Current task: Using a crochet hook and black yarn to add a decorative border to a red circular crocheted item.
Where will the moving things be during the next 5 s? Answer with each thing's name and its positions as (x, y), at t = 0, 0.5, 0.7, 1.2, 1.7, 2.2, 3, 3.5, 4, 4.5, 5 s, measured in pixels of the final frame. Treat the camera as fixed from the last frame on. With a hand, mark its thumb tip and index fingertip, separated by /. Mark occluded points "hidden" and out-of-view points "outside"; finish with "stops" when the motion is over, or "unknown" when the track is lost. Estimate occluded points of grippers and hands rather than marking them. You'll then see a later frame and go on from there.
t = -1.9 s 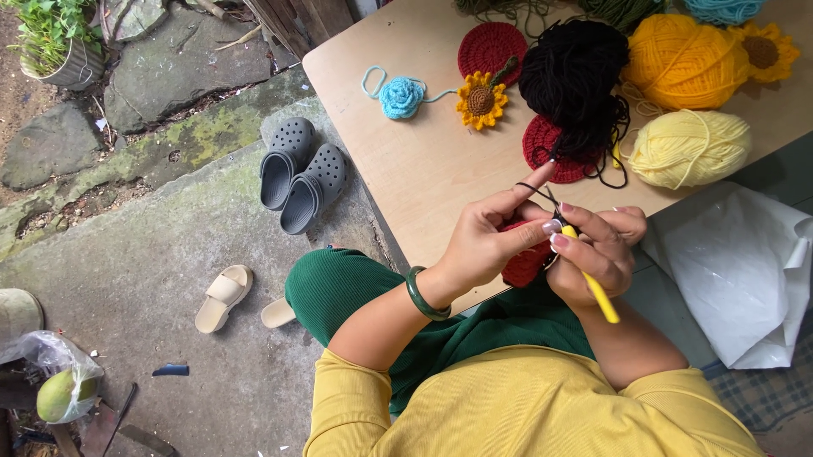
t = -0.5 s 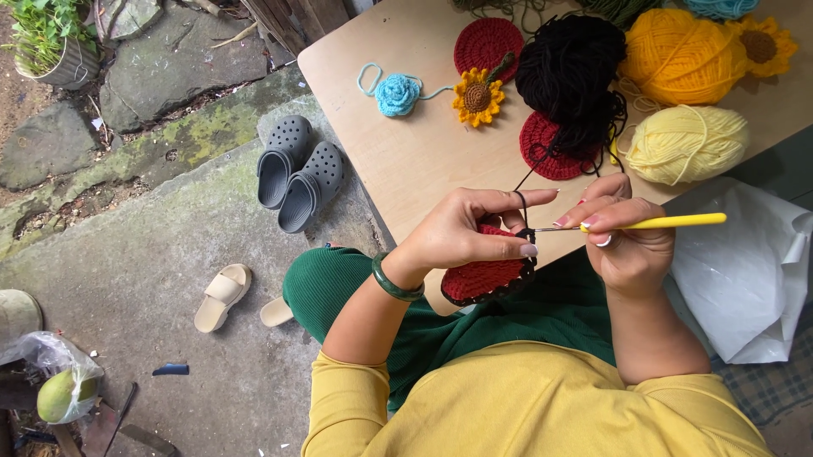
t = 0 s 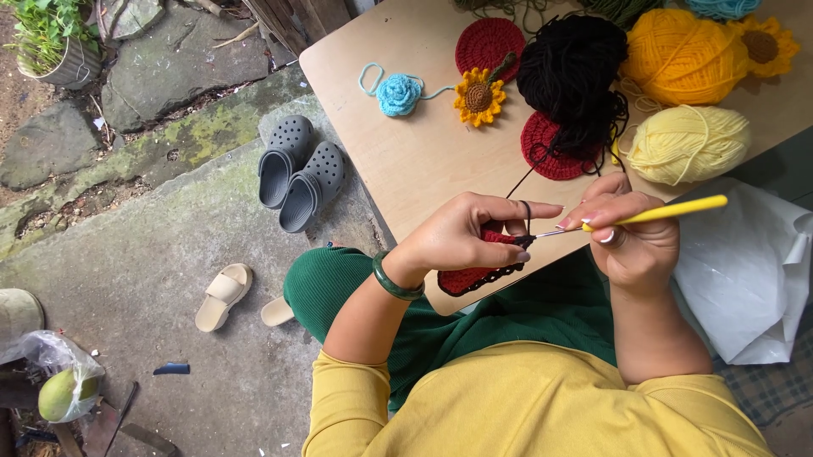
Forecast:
yellow crochet hook: (642, 216) (601, 212) (612, 201) (605, 234) (619, 194) (623, 191) (628, 187) (630, 186) (621, 231) (599, 264) (593, 265)
red crocheted circle with black border: (480, 264) (513, 250) (527, 242) (524, 228) (513, 238) (510, 230) (511, 225) (510, 223) (508, 228) (510, 224) (514, 235)
left hand: (530, 259)/(559, 212) (550, 224)/(547, 164) (547, 229)/(552, 150) (545, 204)/(537, 157) (537, 220)/(537, 158) (528, 218)/(535, 158) (531, 221)/(539, 163) (526, 216)/(532, 158) (525, 212)/(530, 152) (522, 203)/(524, 172) (528, 217)/(505, 145)
right hand: (593, 228)/(592, 223) (562, 206)/(555, 204) (580, 196)/(570, 194) (563, 203)/(555, 207) (593, 199)/(582, 195) (595, 197)/(585, 191) (599, 196)/(588, 192) (602, 196)/(591, 190) (568, 230)/(560, 219) (545, 243)/(548, 235) (538, 233)/(544, 231)

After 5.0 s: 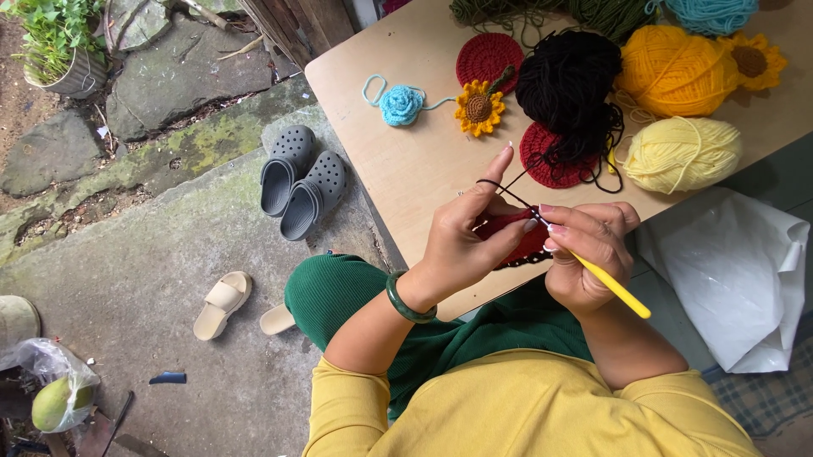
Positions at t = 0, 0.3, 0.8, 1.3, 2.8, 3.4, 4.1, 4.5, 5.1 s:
yellow crochet hook: (593, 269) (583, 269) (623, 271) (632, 210) (631, 228) (574, 267) (625, 248) (650, 224) (665, 217)
red crocheted circle with black border: (516, 240) (519, 248) (511, 256) (514, 242) (501, 257) (520, 244) (526, 247) (530, 249) (529, 234)
left hand: (529, 223)/(508, 153) (544, 234)/(504, 148) (530, 245)/(524, 158) (531, 231)/(525, 153) (521, 242)/(535, 186) (536, 230)/(543, 184) (541, 225)/(540, 168) (538, 226)/(548, 220) (534, 226)/(538, 231)
right hand: (540, 238)/(545, 236) (543, 240)/(549, 238) (576, 272)/(574, 255) (612, 210)/(593, 207) (606, 241)/(598, 236) (549, 242)/(539, 249) (590, 236)/(584, 235) (609, 227)/(618, 226) (616, 220)/(614, 218)

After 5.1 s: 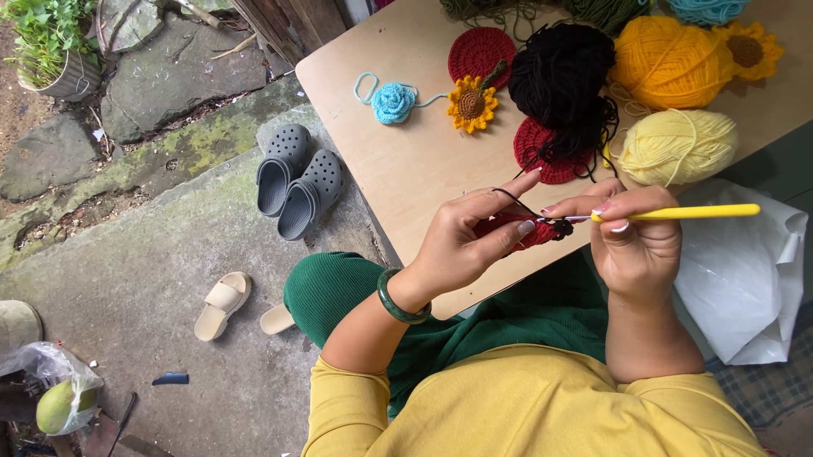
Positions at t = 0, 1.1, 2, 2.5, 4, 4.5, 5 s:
yellow crochet hook: (658, 213) (625, 258) (631, 235) (590, 266) (637, 221) (615, 248) (619, 250)
red crocheted circle with black border: (521, 232) (517, 252) (519, 254) (530, 248) (509, 252) (512, 228) (523, 256)
left hand: (525, 225)/(530, 229) (538, 238)/(540, 164) (542, 239)/(547, 175) (561, 237)/(554, 172) (535, 247)/(544, 175) (541, 224)/(539, 166) (544, 235)/(536, 166)
right hand: (608, 217)/(607, 214) (581, 262)/(574, 245) (600, 239)/(590, 228) (559, 247)/(556, 243) (618, 231)/(606, 224) (579, 244)/(569, 237) (590, 258)/(581, 249)

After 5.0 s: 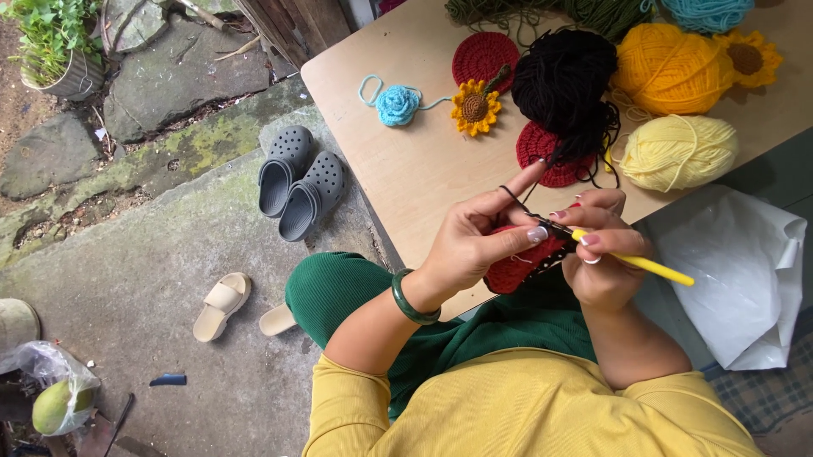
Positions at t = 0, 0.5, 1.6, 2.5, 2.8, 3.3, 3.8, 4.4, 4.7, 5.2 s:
yellow crochet hook: (619, 253) (633, 240) (612, 213) (571, 262) (608, 231) (610, 204) (603, 253) (588, 269) (596, 272) (605, 249)
red crocheted circle with black border: (523, 258) (511, 255) (512, 257) (516, 254) (505, 257) (490, 264) (508, 265) (516, 252) (508, 264) (506, 269)
left hand: (544, 237)/(537, 169) (533, 236)/(530, 171) (541, 244)/(530, 218) (545, 222)/(532, 159) (532, 229)/(522, 160) (527, 246)/(538, 181) (535, 247)/(537, 170) (540, 237)/(538, 165) (534, 242)/(531, 165) (532, 251)/(545, 182)
right hand: (590, 260)/(580, 251) (608, 243)/(600, 240) (584, 221)/(576, 216) (549, 237)/(536, 249) (583, 229)/(572, 231) (602, 210)/(587, 205) (567, 248)/(567, 247) (554, 249)/(554, 247) (561, 257)/(554, 257) (574, 252)/(572, 248)

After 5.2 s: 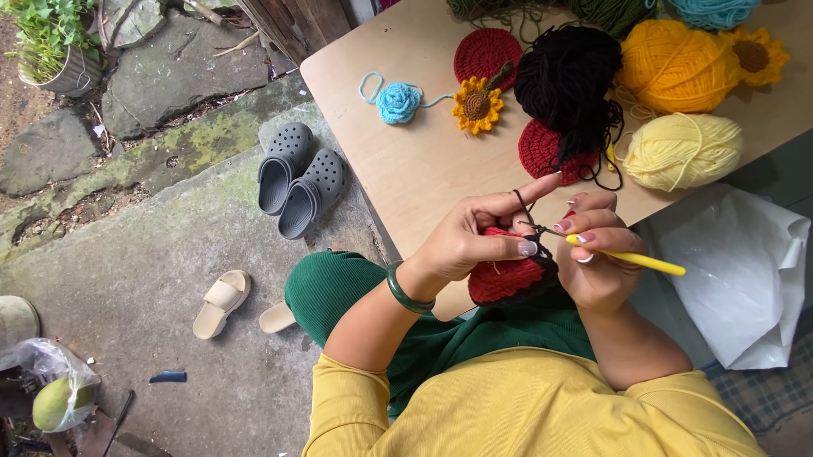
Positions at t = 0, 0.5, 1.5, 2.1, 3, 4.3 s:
yellow crochet hook: (610, 250) (627, 222) (627, 222) (619, 245) (584, 252) (649, 219)
red crocheted circle with black border: (509, 269) (494, 270) (499, 271) (490, 286) hidden (506, 237)
left hand: (536, 252)/(550, 181) (521, 255)/(545, 195) (525, 252)/(548, 184) (520, 262)/(556, 192) (541, 230)/(556, 176) (520, 227)/(537, 203)
right hand: (578, 252)/(576, 248) (613, 228)/(602, 225) (612, 229)/(603, 220) (588, 251)/(584, 246) (545, 222)/(540, 231) (594, 222)/(592, 222)

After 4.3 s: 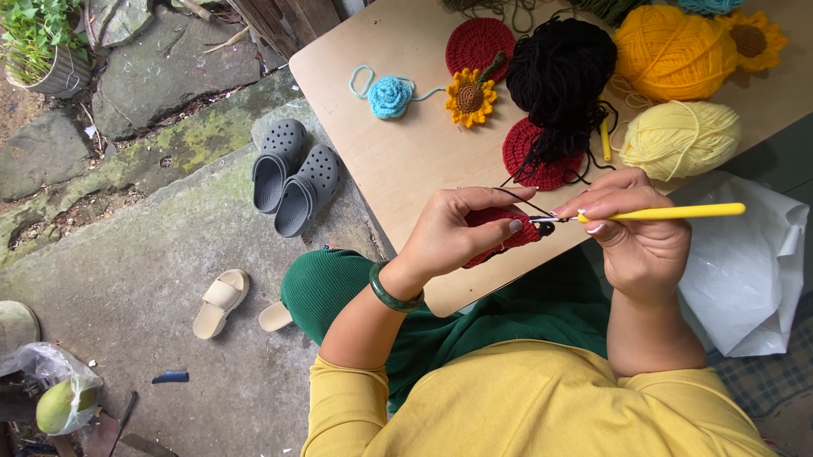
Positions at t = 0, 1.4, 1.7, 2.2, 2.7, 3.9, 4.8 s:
yellow crochet hook: (645, 213) (593, 272) (616, 264) (634, 220) (587, 278) (595, 198) (600, 180)
red crocheted circle with black border: (500, 234) (516, 258) (500, 220) (505, 223) (495, 260) (504, 221) (515, 215)
black yarn ball: (560, 71) (560, 71) (560, 71) (560, 71) (560, 71) (550, 85) (551, 87)
left hand: (514, 223)/(532, 198) (534, 242)/(541, 169) (516, 223)/(523, 170) (527, 231)/(521, 220) (526, 252)/(543, 196) (532, 252)/(522, 122) (534, 202)/(517, 112)
right hand: (590, 217)/(587, 216) (549, 253)/(559, 254) (569, 258)/(572, 242) (593, 220)/(593, 211) (543, 284)/(539, 265) (565, 197)/(556, 190) (579, 183)/(569, 178)

